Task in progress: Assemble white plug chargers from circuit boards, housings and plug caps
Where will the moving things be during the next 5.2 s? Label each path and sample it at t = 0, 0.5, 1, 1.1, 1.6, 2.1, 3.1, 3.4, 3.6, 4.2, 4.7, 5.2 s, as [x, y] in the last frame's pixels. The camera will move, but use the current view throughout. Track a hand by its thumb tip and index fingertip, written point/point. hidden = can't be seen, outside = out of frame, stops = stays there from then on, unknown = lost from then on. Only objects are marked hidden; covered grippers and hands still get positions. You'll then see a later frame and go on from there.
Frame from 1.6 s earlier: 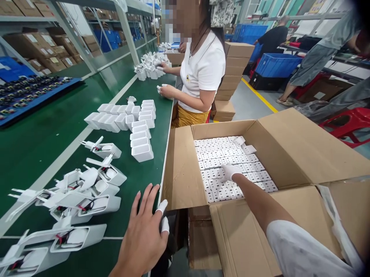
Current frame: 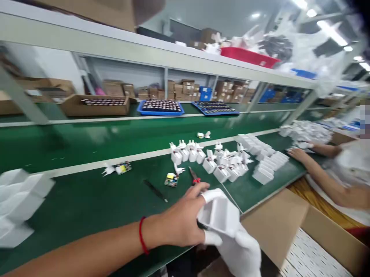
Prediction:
white charger housing: [224, 215] [102, 191] [105, 188] [103, 189] [119, 181] [111, 190] [120, 192] [118, 193] [118, 193] [119, 193] [122, 193] [118, 191]
white charger housing: [208, 212] [91, 190] [91, 191] stops
circuit board with plug cap: [120, 168] [120, 168] [118, 171] [120, 170] [137, 169] [137, 170] [116, 182] [117, 185] [114, 184] [113, 183] [118, 184] [125, 187]
left hand: [221, 251]/[221, 201] [81, 204]/[88, 195] [91, 202]/[101, 192] [90, 201]/[101, 193] [120, 190]/[121, 171] [112, 184]/[124, 181] [120, 204]/[126, 176] [119, 203]/[126, 175] [120, 202]/[126, 176] [120, 202]/[127, 176] [119, 204]/[128, 177] [119, 202]/[129, 178]
right hand: [237, 225]/[216, 201] [115, 196]/[120, 181] [122, 176]/[113, 167] [121, 175]/[117, 166] [134, 169]/[147, 154] [137, 173]/[147, 158] [112, 199]/[128, 168] [113, 199]/[127, 170] [112, 200]/[120, 169] [115, 201]/[115, 170] [112, 204]/[123, 172] [112, 193]/[116, 197]

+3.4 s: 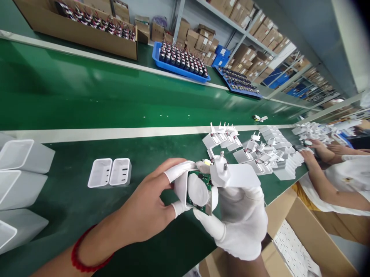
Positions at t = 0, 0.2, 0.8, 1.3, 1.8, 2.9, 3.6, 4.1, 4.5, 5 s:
white charger housing: [184, 190] [184, 190] [184, 187] [184, 186] [187, 188] [191, 199] [214, 214] [222, 210] [228, 209] [228, 186]
circuit board with plug cap: [202, 189] [202, 190] [200, 189] [196, 185] [199, 187] [195, 184] [215, 195] [229, 200] [234, 193] [224, 168]
left hand: [181, 200]/[198, 169] [182, 199]/[198, 171] [180, 199]/[197, 170] [177, 199]/[194, 170] [188, 204]/[198, 172] [183, 190]/[178, 207] [195, 201]/[186, 215] [183, 190]/[182, 203] [178, 191]/[180, 200] [181, 190]/[178, 200]
right hand: [195, 208]/[220, 171] [195, 210]/[221, 172] [195, 209]/[219, 175] [189, 211]/[203, 168] [190, 198]/[183, 197] [192, 194]/[179, 191] [212, 216]/[219, 202] [231, 220]/[236, 207] [239, 214]/[243, 200] [239, 181]/[231, 171]

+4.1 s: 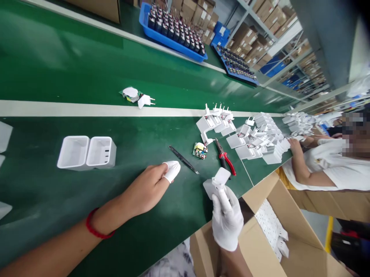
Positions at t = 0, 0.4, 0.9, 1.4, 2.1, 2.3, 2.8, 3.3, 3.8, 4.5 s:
white charger housing: [213, 189] [218, 187] [221, 163] [130, 72] [170, 86] stops
white charger housing: [101, 152] [101, 152] [101, 152] [114, 151] [133, 150] [148, 161] [158, 165] [155, 168] [155, 168] [160, 172]
circuit board with plug cap: [219, 180] [225, 174] [217, 148] [138, 60] [201, 93] stops
circuit board with plug cap: [136, 97] [136, 97] [136, 97] [136, 97] [179, 90] [180, 156] [170, 167] [159, 164] [159, 164] [164, 168]
left hand: [173, 171]/[172, 183] [168, 173]/[170, 181] [171, 171]/[168, 181] [85, 174]/[114, 149] [105, 166]/[123, 162] [132, 172]/[143, 170] [155, 177]/[156, 152] [154, 178]/[156, 153] [153, 178]/[156, 153] [156, 181]/[157, 159]
right hand: [220, 198]/[226, 186] [228, 193]/[233, 180] [231, 160]/[224, 152] [148, 90]/[147, 79] [177, 109]/[183, 96] [185, 161]/[181, 142] [170, 179]/[177, 150] [163, 171]/[164, 152] [160, 173]/[164, 161] [169, 190]/[171, 174]

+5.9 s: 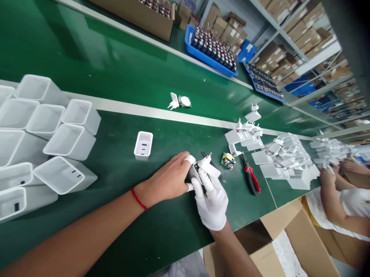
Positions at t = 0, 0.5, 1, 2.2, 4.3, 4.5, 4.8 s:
white charger housing: [195, 174] [187, 178] hidden [215, 147] [244, 110] stops
white charger housing: [143, 145] [143, 145] [143, 145] [143, 145] hidden [183, 172] [191, 171]
circuit board with plug cap: [205, 167] [193, 168] hidden [211, 132] [253, 105] stops
circuit board with plug cap: [181, 102] [181, 102] [181, 102] [181, 102] [305, 168] [249, 185] [240, 171]
left hand: [188, 181]/[192, 174] [178, 145]/[182, 150] stops
right hand: [196, 182]/[200, 169] [200, 194]/[198, 180] unknown

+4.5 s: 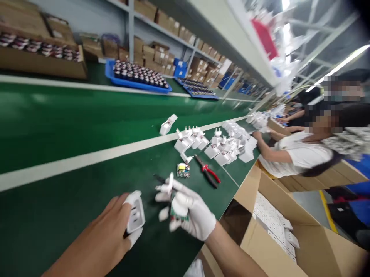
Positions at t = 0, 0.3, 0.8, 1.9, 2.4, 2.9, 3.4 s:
white charger housing: [135, 215] [141, 211] [144, 210] [142, 215] [143, 215] [146, 214] [140, 208]
circuit board with plug cap: [178, 205] [160, 199] [153, 200] [140, 209] [135, 208] [142, 197] [135, 194]
left hand: [124, 229]/[134, 217] [128, 231]/[129, 225] [139, 226]/[142, 201] [142, 228]/[146, 200] [140, 229]/[147, 200] [147, 225]/[148, 202] [120, 204]/[129, 193]
right hand: [177, 195]/[166, 186] [174, 199]/[173, 167] [160, 214]/[181, 164] [148, 228]/[157, 179] [145, 229]/[150, 182] [153, 222]/[144, 208] [155, 210]/[147, 198]

